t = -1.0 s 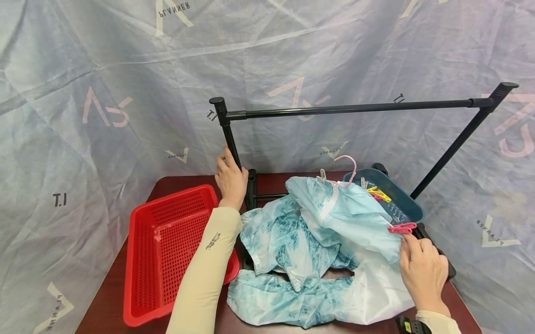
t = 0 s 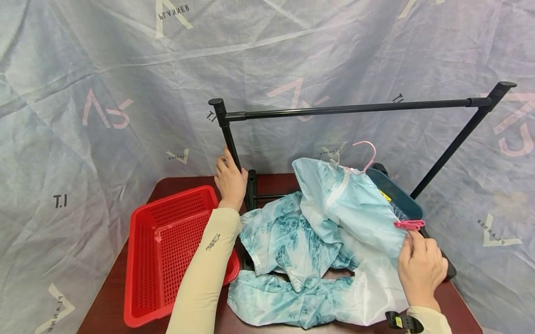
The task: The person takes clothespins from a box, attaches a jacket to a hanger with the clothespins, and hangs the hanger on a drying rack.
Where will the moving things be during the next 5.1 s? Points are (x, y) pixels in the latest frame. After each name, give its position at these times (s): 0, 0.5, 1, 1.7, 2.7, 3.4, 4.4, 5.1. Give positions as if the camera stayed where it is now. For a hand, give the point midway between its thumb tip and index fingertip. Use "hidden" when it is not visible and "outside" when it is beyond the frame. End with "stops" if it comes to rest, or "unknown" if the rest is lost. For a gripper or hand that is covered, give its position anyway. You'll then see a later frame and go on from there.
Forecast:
blue and white jacket on pink hanger with clothespins: (353, 213) (352, 208) (351, 203) (351, 196) (347, 183) (341, 179) (339, 181) (336, 182)
right hand: (413, 233) (414, 230) (414, 226) (416, 219) (413, 204) (404, 197) (398, 198) (394, 198)

